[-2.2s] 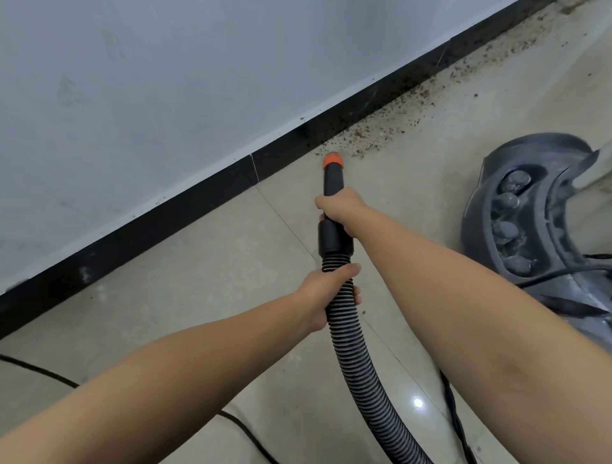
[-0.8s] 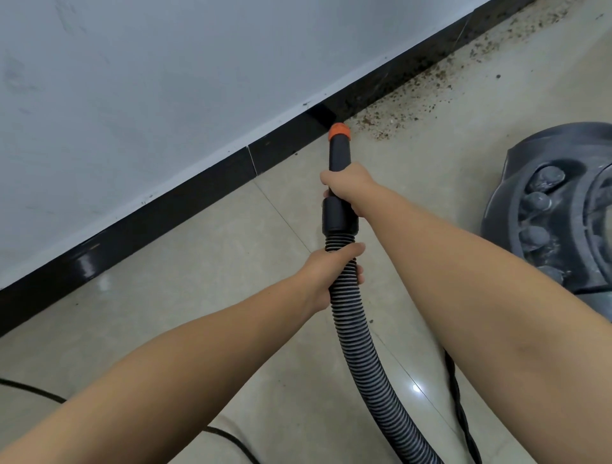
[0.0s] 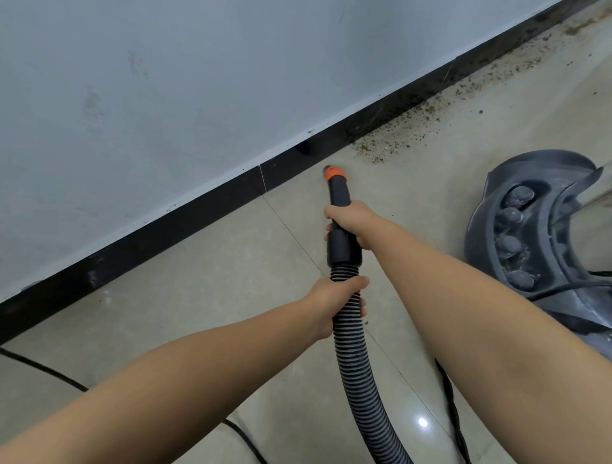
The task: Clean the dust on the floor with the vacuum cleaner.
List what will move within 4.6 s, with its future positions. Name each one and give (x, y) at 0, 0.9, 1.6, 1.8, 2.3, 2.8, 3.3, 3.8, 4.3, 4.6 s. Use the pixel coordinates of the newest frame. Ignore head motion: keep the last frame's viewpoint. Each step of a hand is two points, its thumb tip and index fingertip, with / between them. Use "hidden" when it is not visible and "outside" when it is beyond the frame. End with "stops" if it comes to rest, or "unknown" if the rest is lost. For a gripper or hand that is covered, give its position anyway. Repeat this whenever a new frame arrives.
vacuum hose with black and orange nozzle: (344, 250) (360, 218) (377, 227) (364, 212) (384, 229) (372, 215) (373, 199) (384, 209) (387, 200) (385, 224)
left hand: (369, 282)/(361, 288) (383, 242)/(378, 250) (398, 254)/(390, 263) (386, 237)/(382, 244) (406, 255)/(399, 263) (392, 240)/(386, 248) (393, 223)/(386, 234) (403, 235)/(395, 246) (406, 224)/(399, 236) (408, 251)/(401, 259)
right hand: (325, 216)/(331, 216) (343, 186)/(350, 186) (363, 194)/(370, 195) (348, 181)/(356, 182) (373, 195)/(380, 196) (361, 181)/(370, 182) (358, 169)/(367, 171) (372, 178)/(381, 180) (369, 174)/(374, 176) (362, 197)/(366, 197)

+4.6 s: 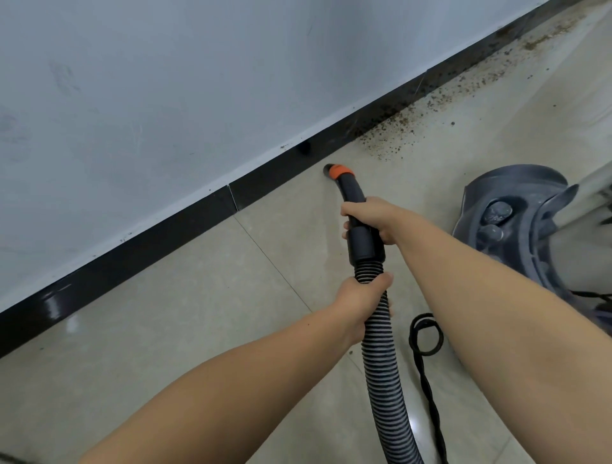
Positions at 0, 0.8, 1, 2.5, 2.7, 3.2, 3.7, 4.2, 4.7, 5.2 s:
vacuum hose with black and orange nozzle: (366, 246) outside hidden hidden hidden hidden hidden hidden outside outside
left hand: (392, 275)/(385, 284) outside unknown
right hand: (341, 217)/(345, 216) (405, 401)/(414, 402) outside unknown

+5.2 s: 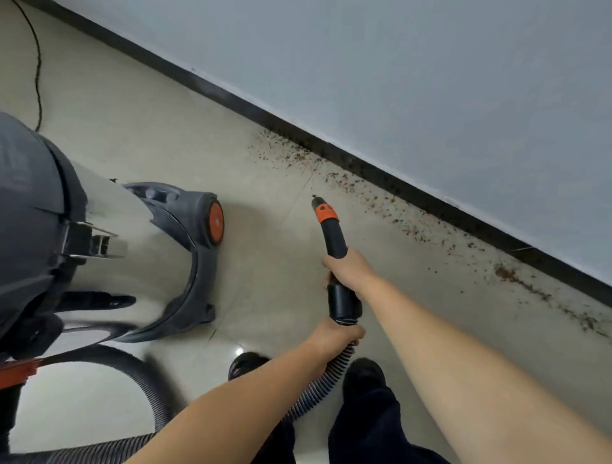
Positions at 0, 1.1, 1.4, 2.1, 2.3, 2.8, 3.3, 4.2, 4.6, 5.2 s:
vacuum hose with black and orange nozzle: (344, 303) (298, 258) (307, 265) (320, 245) (304, 236) (273, 213) (314, 229) (287, 207) (278, 200) (333, 220)
right hand: (323, 264)/(329, 261) (267, 246)/(274, 239) (274, 253)/(282, 247) (301, 222)/(306, 220) (284, 213)/(290, 209) (251, 194)/(256, 192) (295, 208)/(301, 205) (266, 187)/(272, 185) (257, 182)/(263, 180) (316, 199)/(323, 195)

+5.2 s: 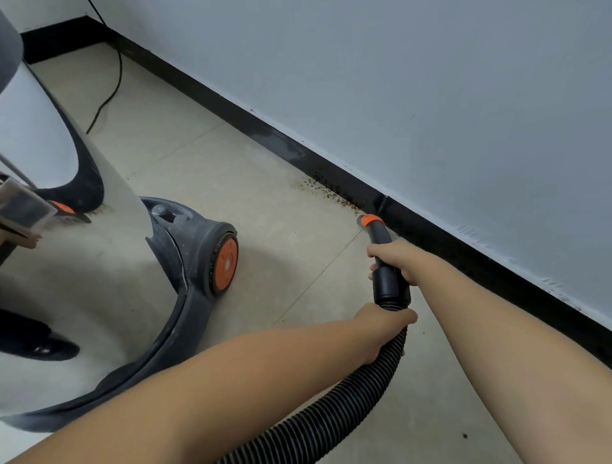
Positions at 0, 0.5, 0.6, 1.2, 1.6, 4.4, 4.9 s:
vacuum hose with black and orange nozzle: (390, 289) (358, 272) (346, 264) (318, 236) (340, 262) (380, 440) outside
left hand: (415, 320)/(400, 322) (379, 297)/(371, 300) (366, 287)/(359, 290) (337, 254)/(333, 261) (364, 281)/(358, 288) unknown
right hand: (367, 257)/(376, 255) (338, 241)/(344, 240) (326, 233)/(332, 233) (301, 210)/(307, 208) (325, 233)/(336, 227) (362, 371)/(374, 366) (401, 400)/(410, 399)

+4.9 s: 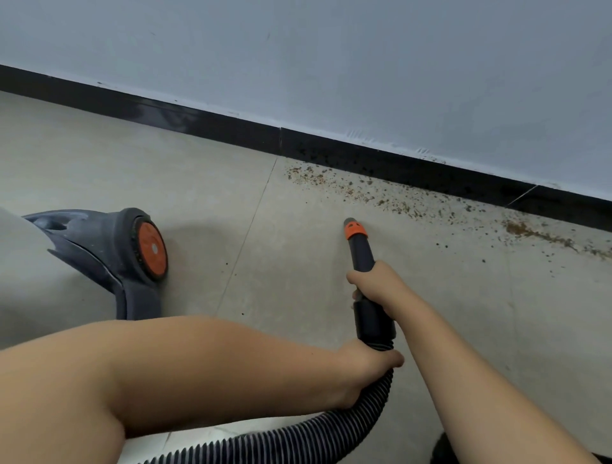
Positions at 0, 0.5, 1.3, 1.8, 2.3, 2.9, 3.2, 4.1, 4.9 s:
vacuum hose with black and orange nozzle: (374, 326) (348, 291) (334, 272) (365, 285) (369, 272) (321, 255) (349, 269) (369, 248) (334, 229)
right hand: (350, 279)/(356, 276) (325, 253)/(330, 253) (311, 237)/(317, 236) (345, 245)/(351, 245) (349, 235)/(355, 235) (298, 223)/(306, 221) (329, 233)/(335, 233) (355, 215)/(362, 216) (312, 200)/(319, 201)

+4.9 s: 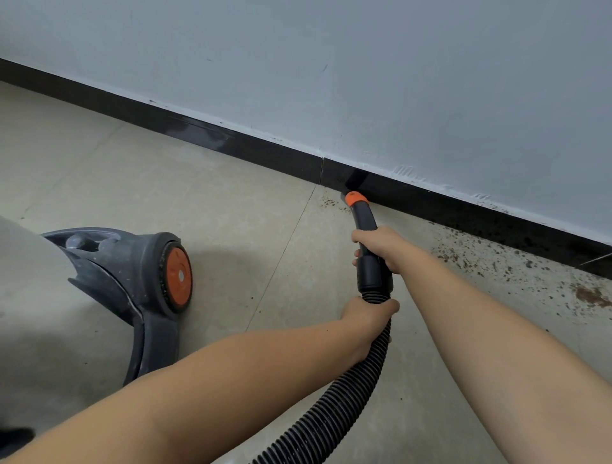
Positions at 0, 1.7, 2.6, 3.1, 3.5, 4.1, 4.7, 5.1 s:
vacuum hose with black and orange nozzle: (374, 277) (417, 357) outside outside outside (570, 434) (591, 420) (550, 393)
right hand: (351, 241)/(358, 241) (381, 306)/(386, 302) (511, 400)/(516, 398) (582, 446)/(587, 444) outside/(526, 460) (526, 369)/(527, 364) (554, 357)/(565, 358) (513, 334)/(522, 336)

